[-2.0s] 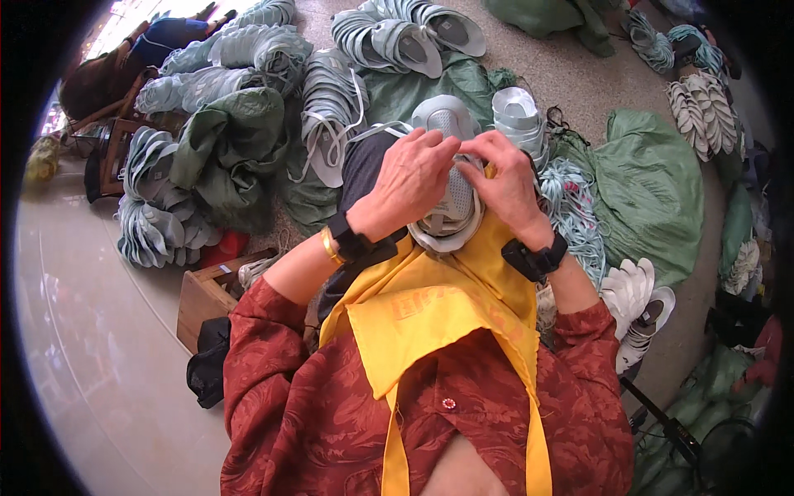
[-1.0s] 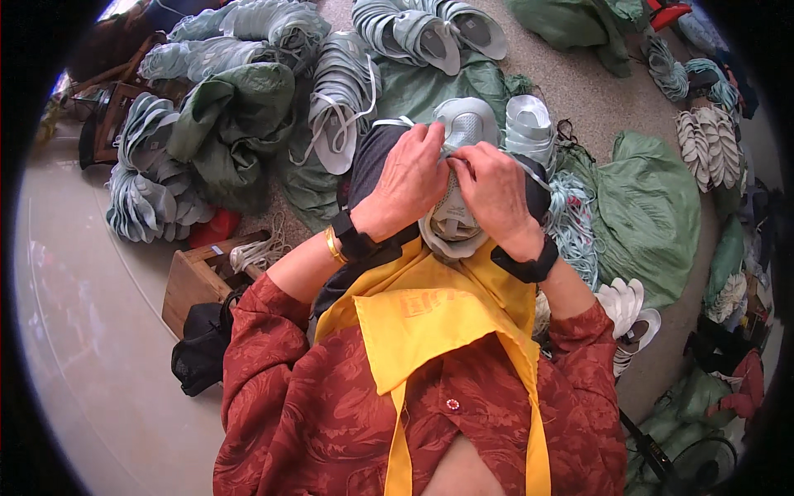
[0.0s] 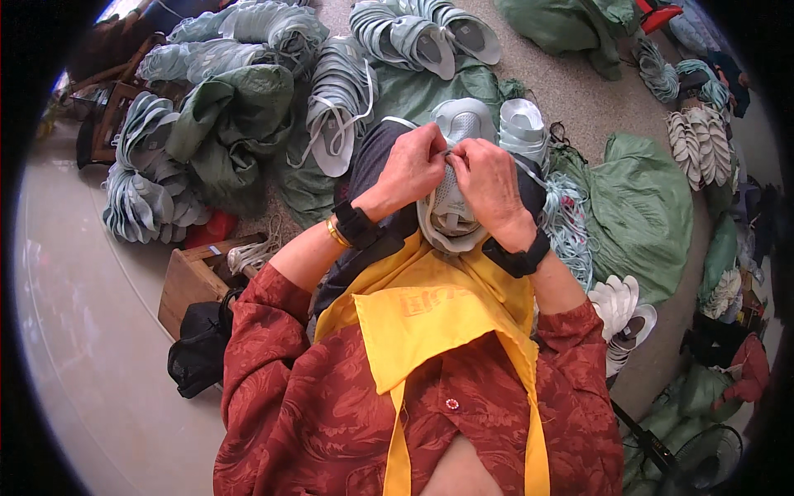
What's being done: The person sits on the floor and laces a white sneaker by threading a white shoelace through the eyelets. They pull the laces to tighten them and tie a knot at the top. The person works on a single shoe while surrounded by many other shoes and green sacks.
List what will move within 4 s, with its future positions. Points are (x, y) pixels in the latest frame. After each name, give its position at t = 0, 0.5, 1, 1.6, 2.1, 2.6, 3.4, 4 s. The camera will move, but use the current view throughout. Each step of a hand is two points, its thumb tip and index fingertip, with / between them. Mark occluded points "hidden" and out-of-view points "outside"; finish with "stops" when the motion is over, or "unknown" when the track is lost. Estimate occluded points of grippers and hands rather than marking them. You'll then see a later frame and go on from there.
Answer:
white sneaker upper: (454, 180) (459, 180) (475, 191) (475, 191) (475, 191) (475, 191) (465, 175) (465, 177)
white shoelace: (448, 153) (461, 165) (532, 165) (544, 127) (547, 114) (542, 107) (466, 154) (467, 149)
left hand: (441, 151)/(438, 147) (440, 155)/(439, 148) (478, 161)/(476, 147) (534, 141)/(523, 138) (537, 125)/(531, 129) (534, 114)/(534, 122) (441, 178)/(432, 164) (450, 172)/(445, 157)
right hand: (452, 155)/(459, 156) (477, 182)/(480, 182) (602, 165)/(605, 173) (578, 141)/(578, 105) (571, 111)/(563, 97) (566, 108)/(548, 95) (473, 192)/(476, 186) (476, 177)/(480, 177)

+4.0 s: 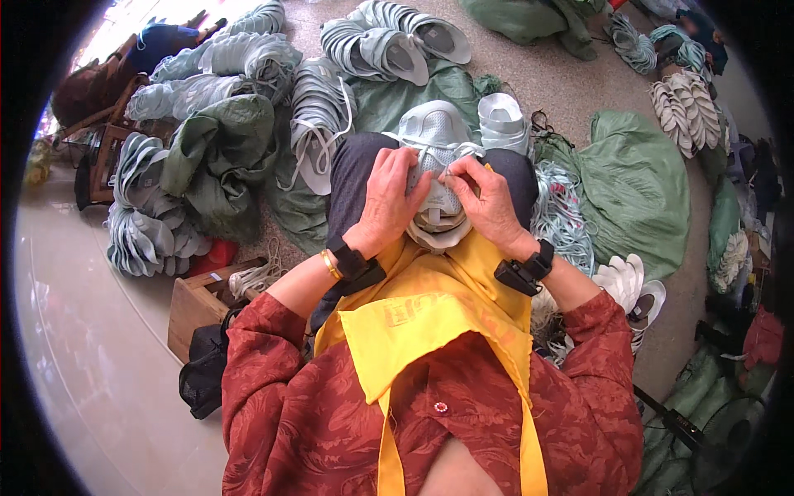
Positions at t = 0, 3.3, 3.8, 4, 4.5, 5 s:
white shoelace: (437, 149) (502, 145) (407, 154) (406, 154) (443, 160) (441, 159)
left hand: (424, 174)/(416, 159) (391, 152)/(374, 153) (227, 153)/(232, 174) (229, 179)/(226, 192) (387, 171)/(379, 164) (390, 178)/(380, 181)
right hand: (449, 175)/(454, 174) (723, 166)/(715, 151) (488, 167)/(487, 149) (471, 154)/(470, 143) (541, 226)/(542, 227) (489, 175)/(487, 177)

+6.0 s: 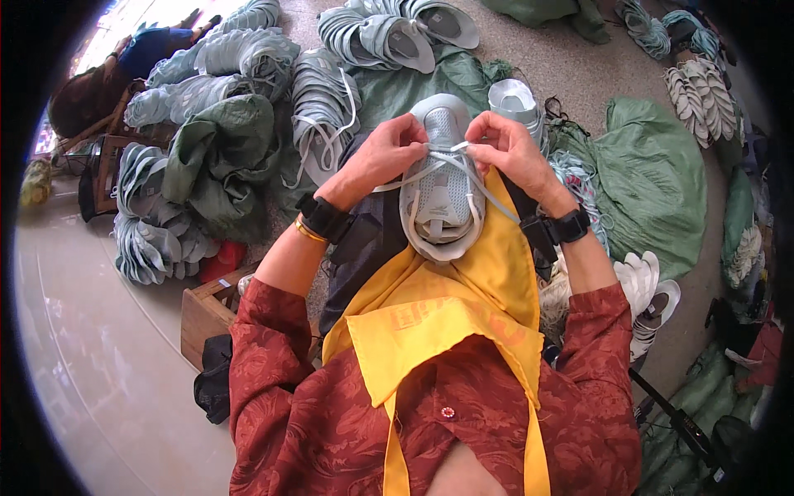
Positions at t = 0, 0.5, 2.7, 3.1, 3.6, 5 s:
left hand: (427, 148)/(424, 146) (426, 143)/(420, 149) (426, 162)/(420, 157) (426, 173)/(414, 169) (391, 179)/(380, 173) (376, 180)/(369, 175)
right hand: (467, 146)/(469, 141) (464, 137)/(461, 134) (508, 195)/(506, 193) (473, 149)/(474, 147) (473, 159)/(474, 155) (482, 176)/(481, 169)

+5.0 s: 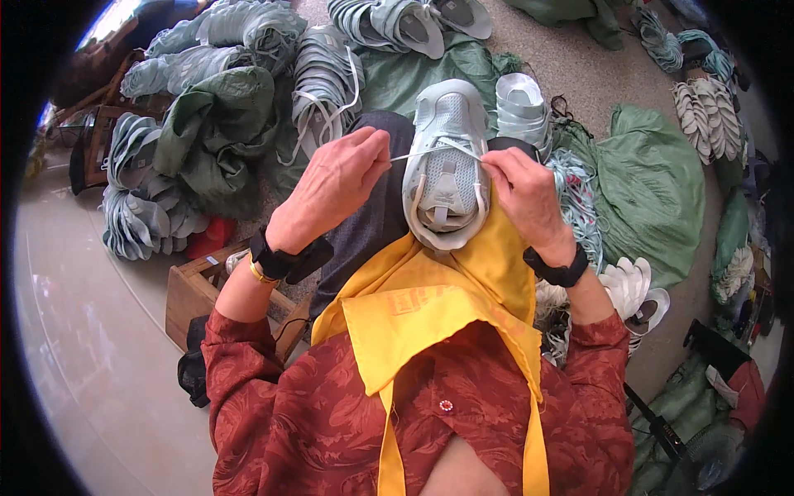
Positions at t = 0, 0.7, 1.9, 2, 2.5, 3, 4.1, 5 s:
left hand: (381, 162)/(375, 156) (354, 148)/(350, 143) (145, 167)/(143, 170) (142, 170)/(140, 173) (144, 172)/(143, 175) (140, 104)/(140, 112) (410, 142)/(410, 145) (416, 133)/(412, 136)
right hand: (490, 167)/(489, 160) (508, 168)/(508, 163) (640, 245)/(639, 240) (642, 246)/(641, 241) (637, 246)/(636, 243) (657, 207)/(655, 203) (490, 143)/(485, 129) (480, 149)/(483, 140)

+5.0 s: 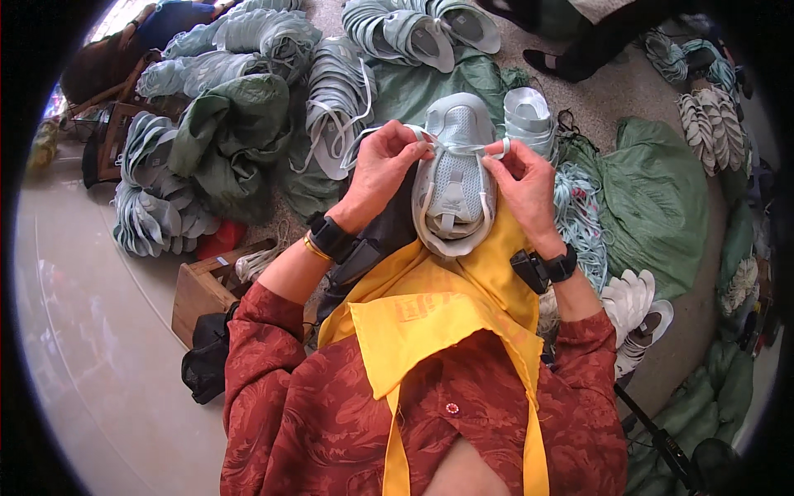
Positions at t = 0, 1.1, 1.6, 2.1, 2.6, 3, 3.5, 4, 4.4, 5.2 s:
white shoelace: (457, 149) (457, 147) (457, 149) (458, 153) (441, 153) (444, 152) (474, 160) (452, 161) stops
left hand: (426, 144)/(422, 147) (430, 150)/(419, 148) (435, 157)/(424, 152) (432, 173)/(435, 161) (431, 163)/(431, 151) (429, 159)/(430, 149) (476, 187)/(475, 178) (261, 137)/(262, 147) (311, 162)/(299, 164) (435, 161)/(415, 159)
right hand: (487, 159)/(490, 151) (480, 164)/(493, 155) (490, 167)/(489, 157) (488, 173)/(487, 169) (447, 160)/(450, 155) (456, 158)/(459, 157) (504, 165)/(499, 176) (612, 216)/(614, 225) (589, 204)/(584, 200) (483, 148)/(487, 148)

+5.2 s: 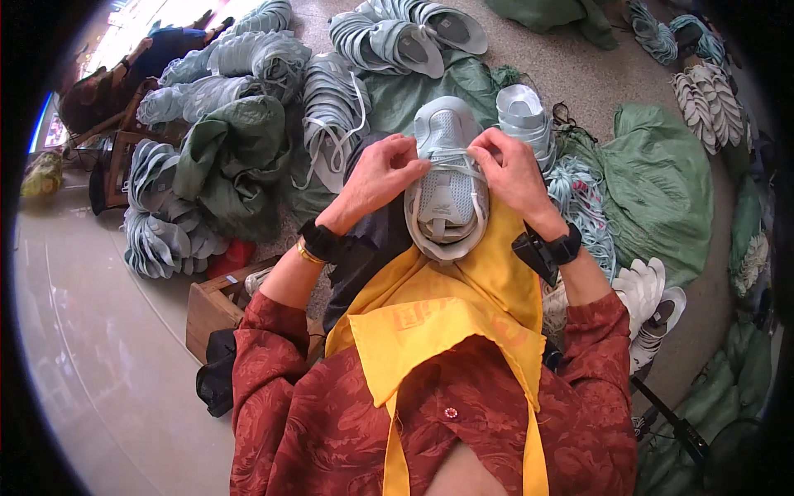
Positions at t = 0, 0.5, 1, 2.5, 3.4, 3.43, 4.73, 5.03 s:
left hand: (425, 167)/(405, 167) (434, 157)/(409, 166) (435, 159)/(421, 161) (404, 180)/(391, 180) (389, 173)/(376, 170) (386, 173)/(374, 170) (198, 204)/(193, 207) (193, 209)/(189, 212)
right hand: (471, 149)/(476, 149) (483, 182)/(490, 186) (539, 214)/(541, 220) (479, 180)/(484, 167) (495, 184)/(495, 175) (497, 182)/(496, 174) (630, 227)/(627, 219) (634, 227)/(630, 219)

